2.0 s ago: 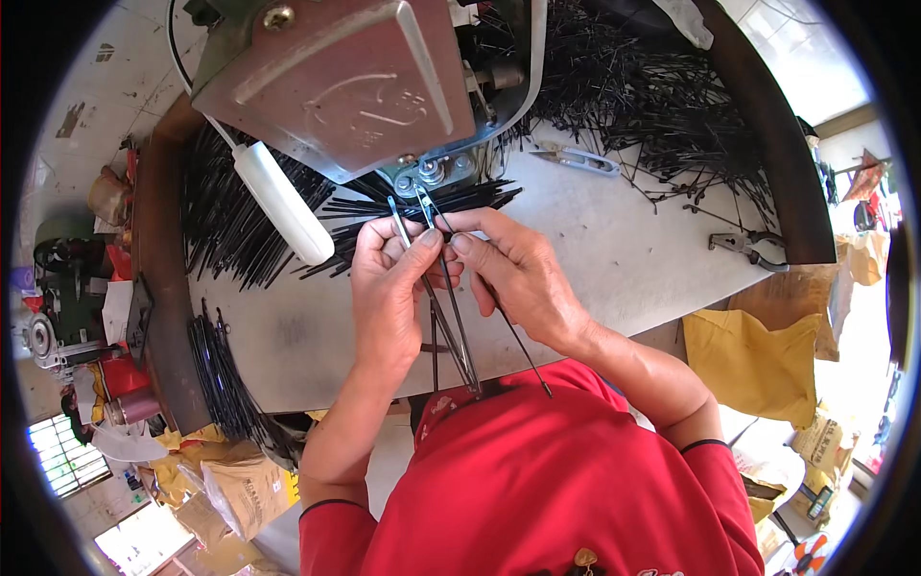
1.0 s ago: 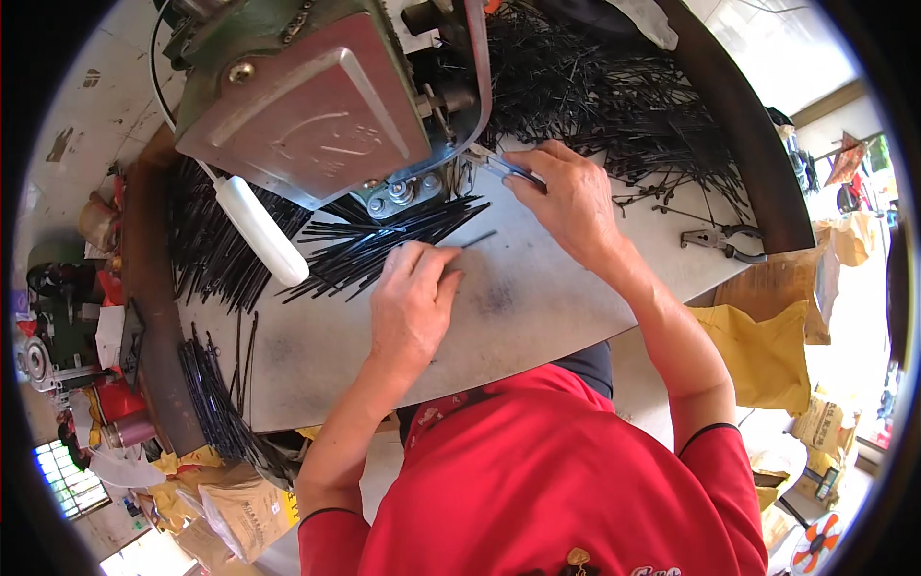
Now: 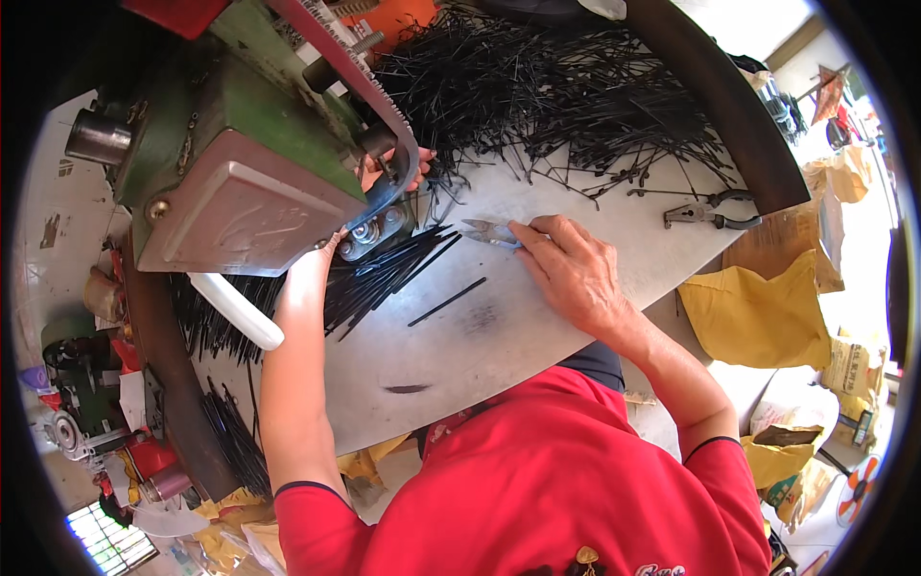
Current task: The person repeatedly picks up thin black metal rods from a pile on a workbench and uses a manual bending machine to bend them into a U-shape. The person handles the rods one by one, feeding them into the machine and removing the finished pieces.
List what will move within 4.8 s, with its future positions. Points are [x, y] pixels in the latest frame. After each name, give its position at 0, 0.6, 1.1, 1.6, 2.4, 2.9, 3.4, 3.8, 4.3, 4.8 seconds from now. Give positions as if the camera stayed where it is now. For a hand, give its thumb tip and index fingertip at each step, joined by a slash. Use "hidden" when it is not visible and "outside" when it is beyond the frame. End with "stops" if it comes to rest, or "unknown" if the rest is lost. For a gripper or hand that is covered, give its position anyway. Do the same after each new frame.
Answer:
short black channel rod: [448, 302] [448, 302] [444, 303] [388, 288] [358, 243] stops
short thin hooked wire: hidden hidden hidden [462, 238] [418, 262] [383, 241] hidden hidden hidden hidden
left hand: [413, 175]/[413, 151] [296, 256]/[288, 244] [450, 302]/[449, 292] [389, 295]/[391, 274] [356, 245]/[355, 225] [357, 256]/[359, 231] stops
right hand: [528, 255]/[520, 228] [407, 187]/[416, 179] [517, 209]/[525, 208] [483, 263]/[483, 246] [434, 265]/[436, 258] [401, 249]/[400, 236] [408, 246]/[405, 237] [397, 248]/[393, 232] [398, 254]/[394, 239] unknown

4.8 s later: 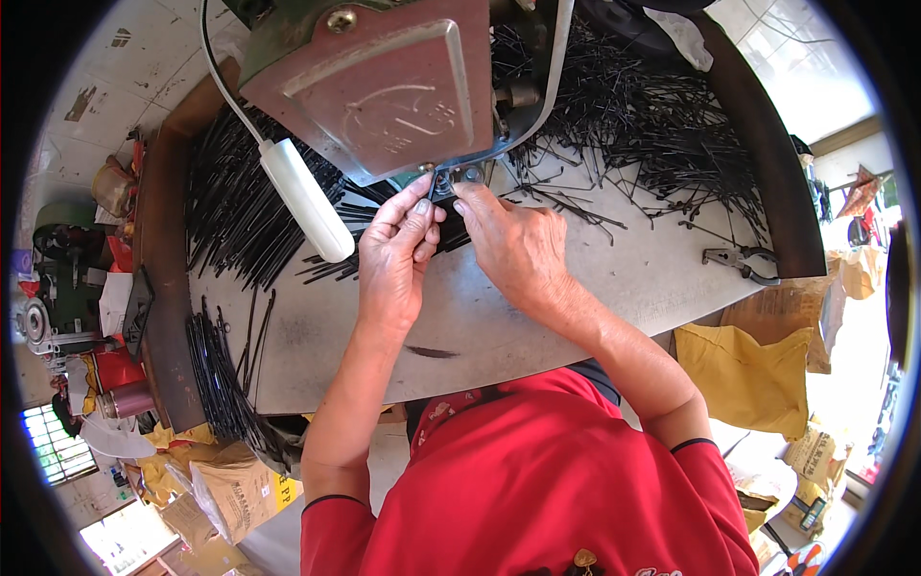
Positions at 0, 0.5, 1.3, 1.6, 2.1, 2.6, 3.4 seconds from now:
short black channel rod: [430, 196] [431, 195] [458, 246] [480, 247] [473, 239] [466, 231] [465, 229]
short thin hooked wire: hidden hidden [469, 225] [525, 239] [484, 300] hidden hidden
left hand: [426, 206]/[427, 181] [426, 205]/[429, 179] [446, 220]/[446, 214] [470, 255]/[470, 239] [288, 200]/[284, 189] [423, 203]/[427, 186] [432, 196]/[430, 180]

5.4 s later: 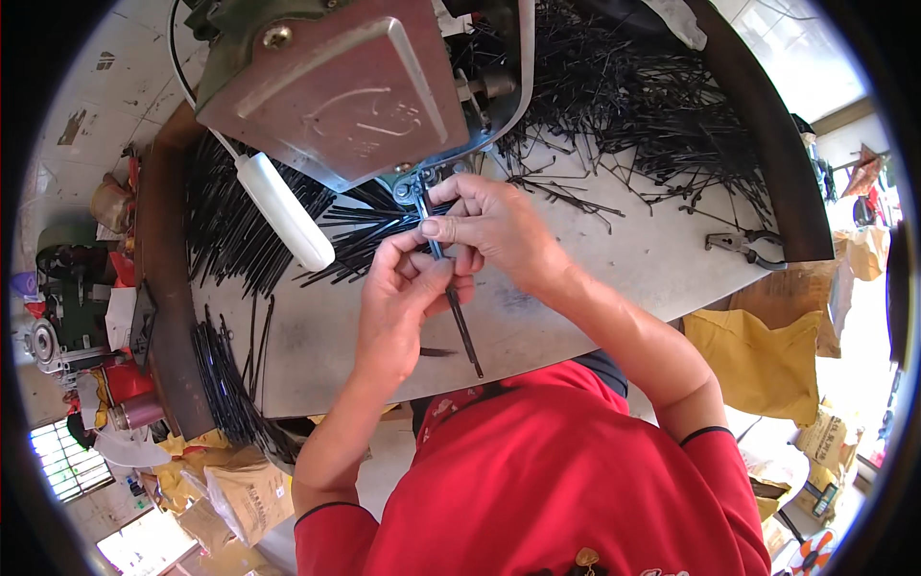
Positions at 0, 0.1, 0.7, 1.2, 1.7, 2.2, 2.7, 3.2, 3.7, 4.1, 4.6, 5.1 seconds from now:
short black channel rod: [435, 245] [432, 241] [480, 164] [481, 165] [485, 167] [486, 165] [461, 160] [445, 170] hidden hidden hidden hidden
long black channel rod: [455, 302] [444, 299] [375, 199] [376, 200] [381, 199] [386, 194] [378, 192] [379, 179] [370, 285] [388, 294] [415, 276] [416, 277]
left hand: [443, 258]/[432, 234] [446, 269]/[435, 237] [375, 197]/[364, 196] [372, 200]/[367, 199] [374, 199]/[372, 197] [378, 198]/[375, 198] [374, 192]/[371, 188] [353, 189]/[349, 181] [332, 204]/[343, 194] [361, 216]/[369, 208] [415, 191]/[413, 182] [420, 188]/[420, 180]
right hand: [430, 222]/[434, 209] [428, 229]/[436, 212] [497, 156]/[484, 158] [495, 157]/[482, 159] [496, 158]/[483, 161] [497, 154]/[484, 159] [496, 131]/[475, 152] [500, 137]/[487, 146] [676, 200]/[670, 187] [659, 201]/[649, 179] [450, 194]/[456, 203] [440, 179]/[435, 188]

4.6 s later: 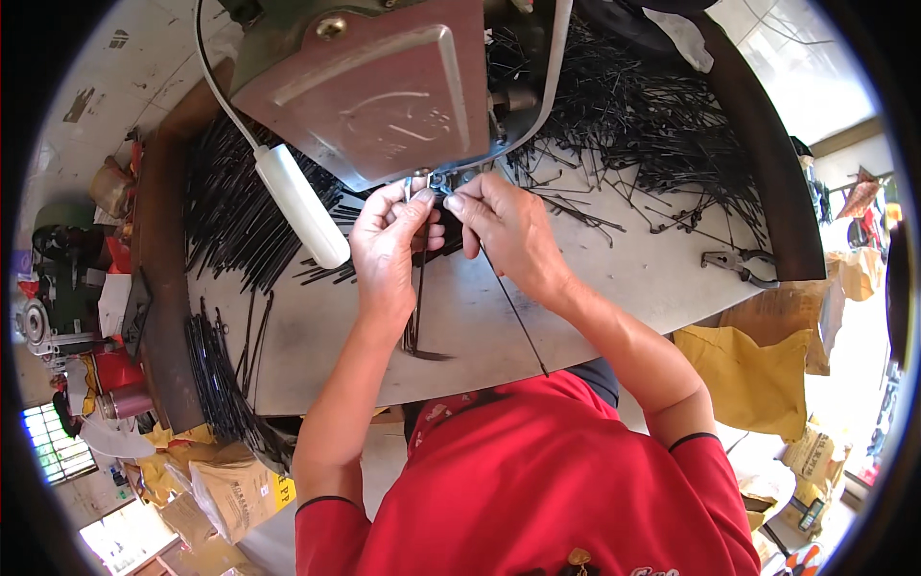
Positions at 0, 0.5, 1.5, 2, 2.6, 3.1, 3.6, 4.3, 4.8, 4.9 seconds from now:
long black channel rod: [419, 281] [420, 281] [449, 290] [454, 290] [464, 278] [455, 283] [432, 313] hidden hidden hidden
long thin black rod: [507, 292] [502, 297] [507, 288] [528, 282] [526, 275] [519, 279] [526, 307] hidden hidden hidden
left hand: [424, 196]/[422, 187] [429, 194]/[429, 186] [439, 215]/[430, 219] [449, 211]/[433, 215] [437, 195]/[428, 200] [434, 196]/[422, 201] [426, 210]/[409, 214] [421, 269]/[419, 259] [488, 255]/[491, 249] [483, 262]/[486, 255]
right hand: [459, 202]/[464, 211] [450, 186]/[443, 194] [465, 208]/[457, 215] [473, 208]/[461, 218] [461, 193]/[452, 206] [459, 193]/[452, 209] [452, 210]/[441, 222] [594, 212]/[596, 212] [610, 239]/[603, 229] [611, 246]/[605, 235]

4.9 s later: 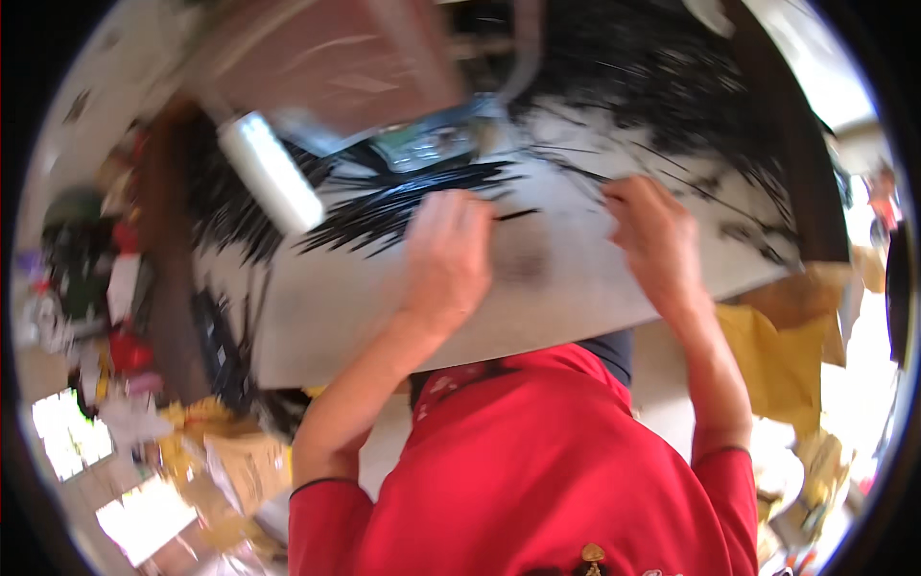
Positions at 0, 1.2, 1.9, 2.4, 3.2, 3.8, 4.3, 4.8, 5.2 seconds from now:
short black channel rod: [501, 217] [472, 209] [472, 209] [472, 209] [472, 209] [472, 209] [472, 209] [472, 209] hidden
short black channel rod: hidden [359, 356] [365, 322] [381, 303] [396, 297] [396, 298] [401, 252] [391, 200] [418, 149]
short thin hooked wire: hidden hidden hidden hidden hidden hidden [467, 259] [493, 232] [452, 162]
left hand: [484, 224]/[486, 216] [241, 424]/[245, 397] [248, 330]/[238, 325] [261, 501]/[236, 521] outside outside [175, 400]/[140, 372] [404, 204]/[392, 172] [421, 159]/[420, 136]
right hand: [622, 209]/[615, 196] [439, 358]/[391, 352] [420, 331]/[410, 322] [418, 309]/[423, 294] [447, 286]/[448, 276] [467, 269]/[467, 251] [457, 269]/[464, 260] [499, 250]/[483, 229] [470, 181]/[460, 161]

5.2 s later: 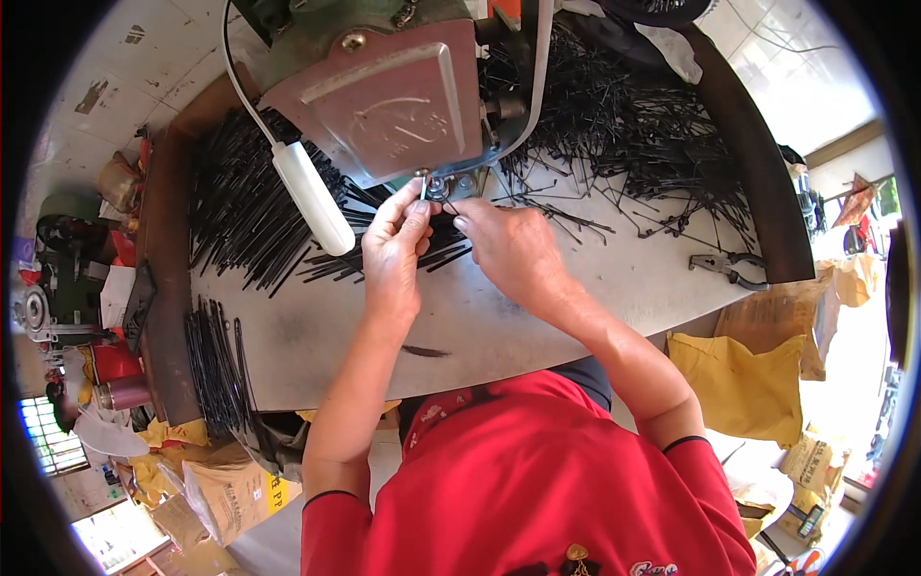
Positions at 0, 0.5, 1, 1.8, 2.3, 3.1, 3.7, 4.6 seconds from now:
short black channel rod: [423, 194] [423, 198] [423, 199] [424, 200] [428, 198] [456, 242] [496, 252] [491, 246]
short thin hooked wire: [452, 207] [453, 206] hidden hidden hidden hidden [578, 229] hidden
left hand: [425, 204]/[423, 182] [421, 206]/[422, 186] [423, 207]/[424, 187] [424, 208]/[425, 188] [427, 210]/[428, 190] [455, 223]/[451, 218] [430, 242]/[430, 226] [402, 209]/[395, 190]
right hand: [467, 226]/[458, 207] [482, 228]/[472, 206] [482, 226]/[472, 198] [478, 227]/[469, 197] [485, 230]/[473, 207] [485, 229]/[475, 212] [527, 242]/[524, 219] [478, 219]/[476, 236]

